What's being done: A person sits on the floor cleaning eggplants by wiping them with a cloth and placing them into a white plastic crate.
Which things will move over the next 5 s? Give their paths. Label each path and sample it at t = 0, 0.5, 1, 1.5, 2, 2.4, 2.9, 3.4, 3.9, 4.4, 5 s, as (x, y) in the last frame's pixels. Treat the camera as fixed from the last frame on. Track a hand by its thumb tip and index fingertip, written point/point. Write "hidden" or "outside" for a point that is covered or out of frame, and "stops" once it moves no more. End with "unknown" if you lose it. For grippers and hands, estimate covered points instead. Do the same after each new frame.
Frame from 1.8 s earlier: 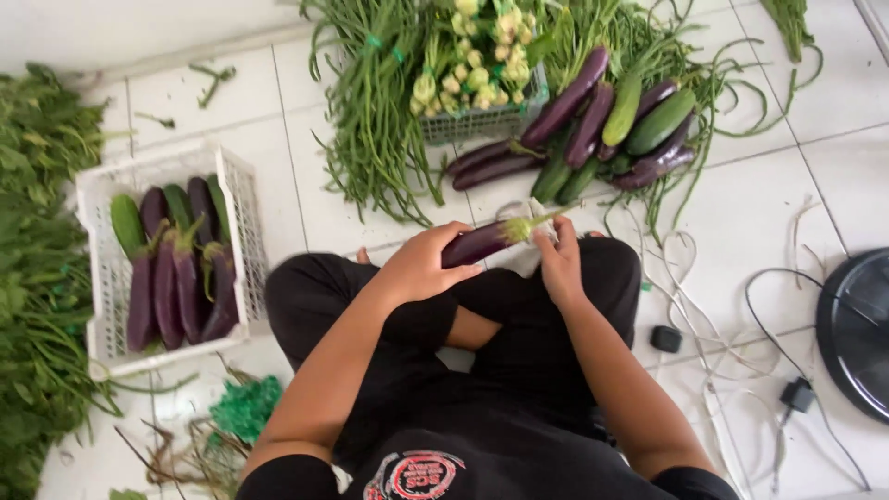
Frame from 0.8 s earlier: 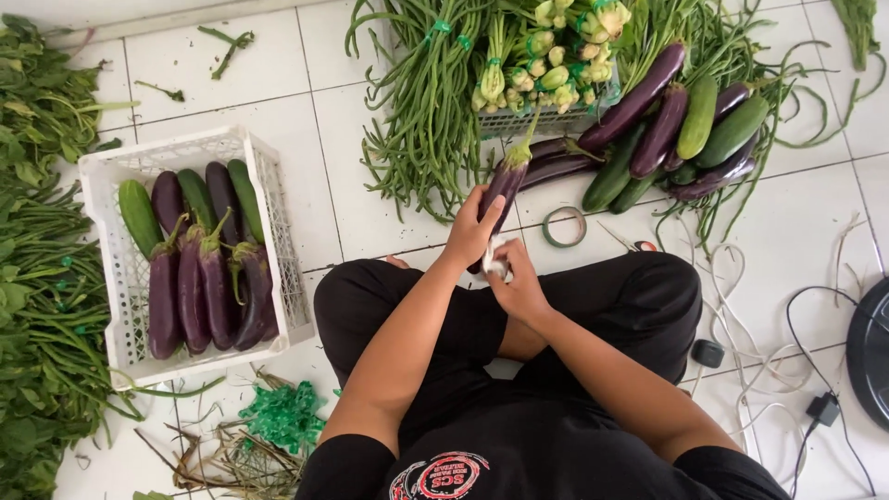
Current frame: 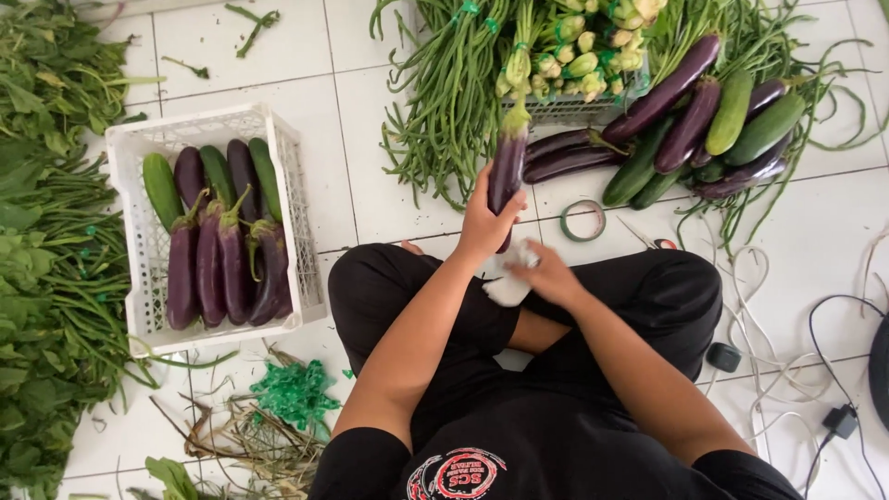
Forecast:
long purple eggplant: (507, 174) (523, 187) (496, 172) (491, 174) (524, 213) (524, 183) (517, 190) (515, 191) (534, 203) (493, 190) (501, 191)
white wiping cloth: (511, 276) (598, 161) (513, 241) (528, 261) (541, 173) (524, 213) (516, 248) (506, 276) (523, 224) (526, 227) (499, 271)
left hand: (524, 190)/(502, 160) (505, 182)/(518, 171) (488, 168)/(494, 161) (524, 198)/(498, 165) (516, 204)/(522, 182) (520, 202)/(521, 178) (534, 213)/(521, 182) (527, 216)/(512, 185) (526, 240)/(524, 203) (509, 202)/(495, 186) (522, 202)/(502, 179)
right hand: (508, 270)/(510, 253) (594, 183)/(613, 151) (501, 264)/(514, 235) (547, 240)/(543, 246) (521, 200)/(536, 162) (514, 241)/(515, 225) (493, 265)/(510, 220) (502, 283)/(499, 275) (511, 244)/(515, 226) (531, 224)/(532, 214) (492, 258)/(490, 242)

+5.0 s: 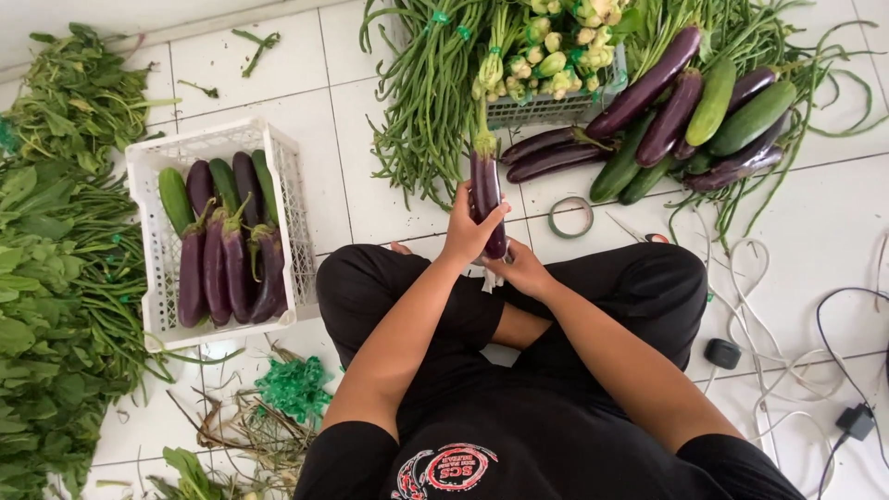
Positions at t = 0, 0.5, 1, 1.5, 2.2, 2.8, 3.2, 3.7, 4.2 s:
long purple eggplant: (486, 194) (486, 191) (509, 203) (502, 209) (513, 224) (502, 217) (508, 203) (462, 200) (462, 202)
white wiping cloth: (493, 274) (514, 278) (537, 192) (542, 212) (551, 211) (556, 209) (513, 235) (509, 271) (552, 231)
left hand: (506, 205)/(488, 183) (506, 205)/(482, 180) (514, 222)/(510, 192) (513, 217)/(501, 188) (512, 231)/(511, 207) (503, 223)/(499, 193) (498, 210)/(504, 201) (490, 211)/(464, 184) (499, 216)/(464, 184)
right hand: (485, 261)/(484, 246) (506, 252)/(498, 259) (510, 209)/(550, 182) (524, 238)/(559, 204) (546, 231)/(558, 209) (541, 226)/(562, 210) (506, 253)/(513, 236) (521, 279)/(513, 268) (579, 239)/(570, 215)

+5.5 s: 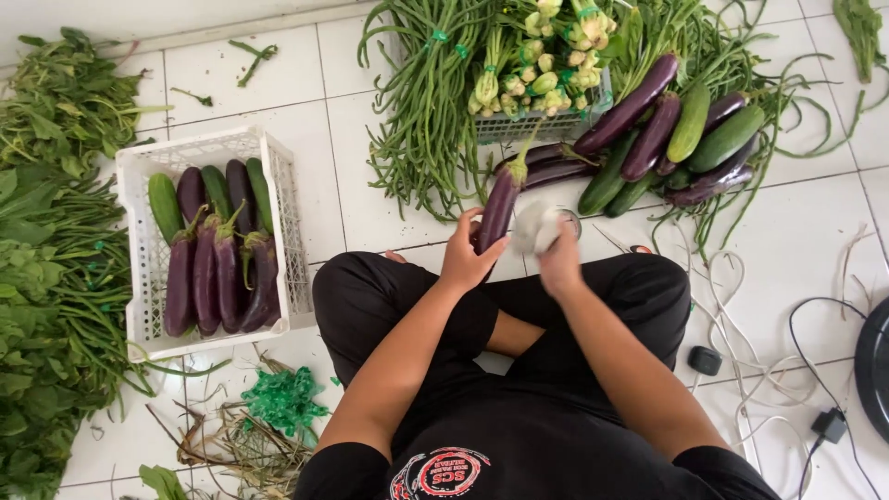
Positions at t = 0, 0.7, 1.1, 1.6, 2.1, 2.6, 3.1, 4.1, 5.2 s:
long purple eggplant: (497, 212) (469, 206) (487, 216) (465, 211) (480, 225) (499, 236) (496, 216) (461, 215) (464, 215)
white wiping cloth: (536, 228) (478, 287) (488, 287) (507, 251) (506, 258) (511, 256) (521, 247) (486, 248) (486, 285)
left hand: (509, 240)/(485, 212) (481, 224)/(467, 204) (507, 243)/(483, 203) (489, 225)/(456, 194) (502, 239)/(489, 214) (516, 253)/(500, 223) (515, 241)/(485, 200) (474, 219)/(471, 208) (478, 219)/(459, 197)
right hand: (562, 214)/(550, 207) (486, 274)/(470, 251) (480, 277)/(477, 253) (523, 233)/(510, 228) (524, 227)/(497, 228) (519, 228)/(498, 231) (536, 224)/(517, 229) (495, 264)/(482, 254) (483, 275)/(484, 279)

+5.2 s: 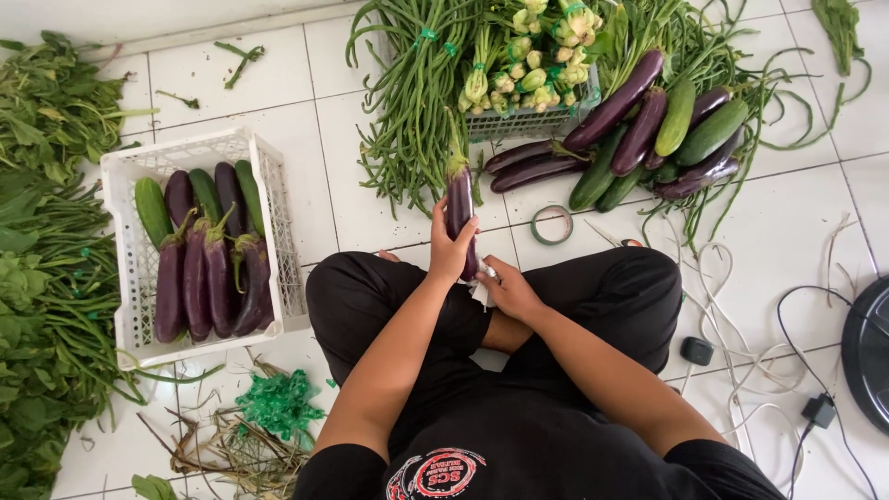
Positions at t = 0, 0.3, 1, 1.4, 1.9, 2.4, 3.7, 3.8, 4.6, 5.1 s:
long purple eggplant: (460, 215) (463, 215) (476, 215) (481, 214) (496, 224) (490, 214) (509, 224) (497, 219) (484, 222) (520, 229)
white wiping cloth: (482, 285) (478, 292) (479, 288) (477, 286) (513, 192) (494, 263) (528, 220) (514, 230) (509, 262) (517, 267)
left hand: (474, 219)/(455, 197) (476, 222)/(458, 199) (490, 232)/(472, 204) (493, 232)/(475, 205) (511, 242)/(495, 214) (504, 232)/(483, 206) (521, 250)/(504, 215) (512, 247)/(491, 209) (484, 230)/(475, 199) (513, 255)/(512, 214)
right hand: (479, 275)/(480, 279) (474, 277)/(478, 283) (473, 282)/(478, 276) (474, 277)/(478, 280) (512, 221)/(511, 199) (512, 240)/(503, 246) (512, 236)/(524, 230) (508, 244)/(514, 235) (505, 273)/(518, 267) (505, 287)/(513, 277)

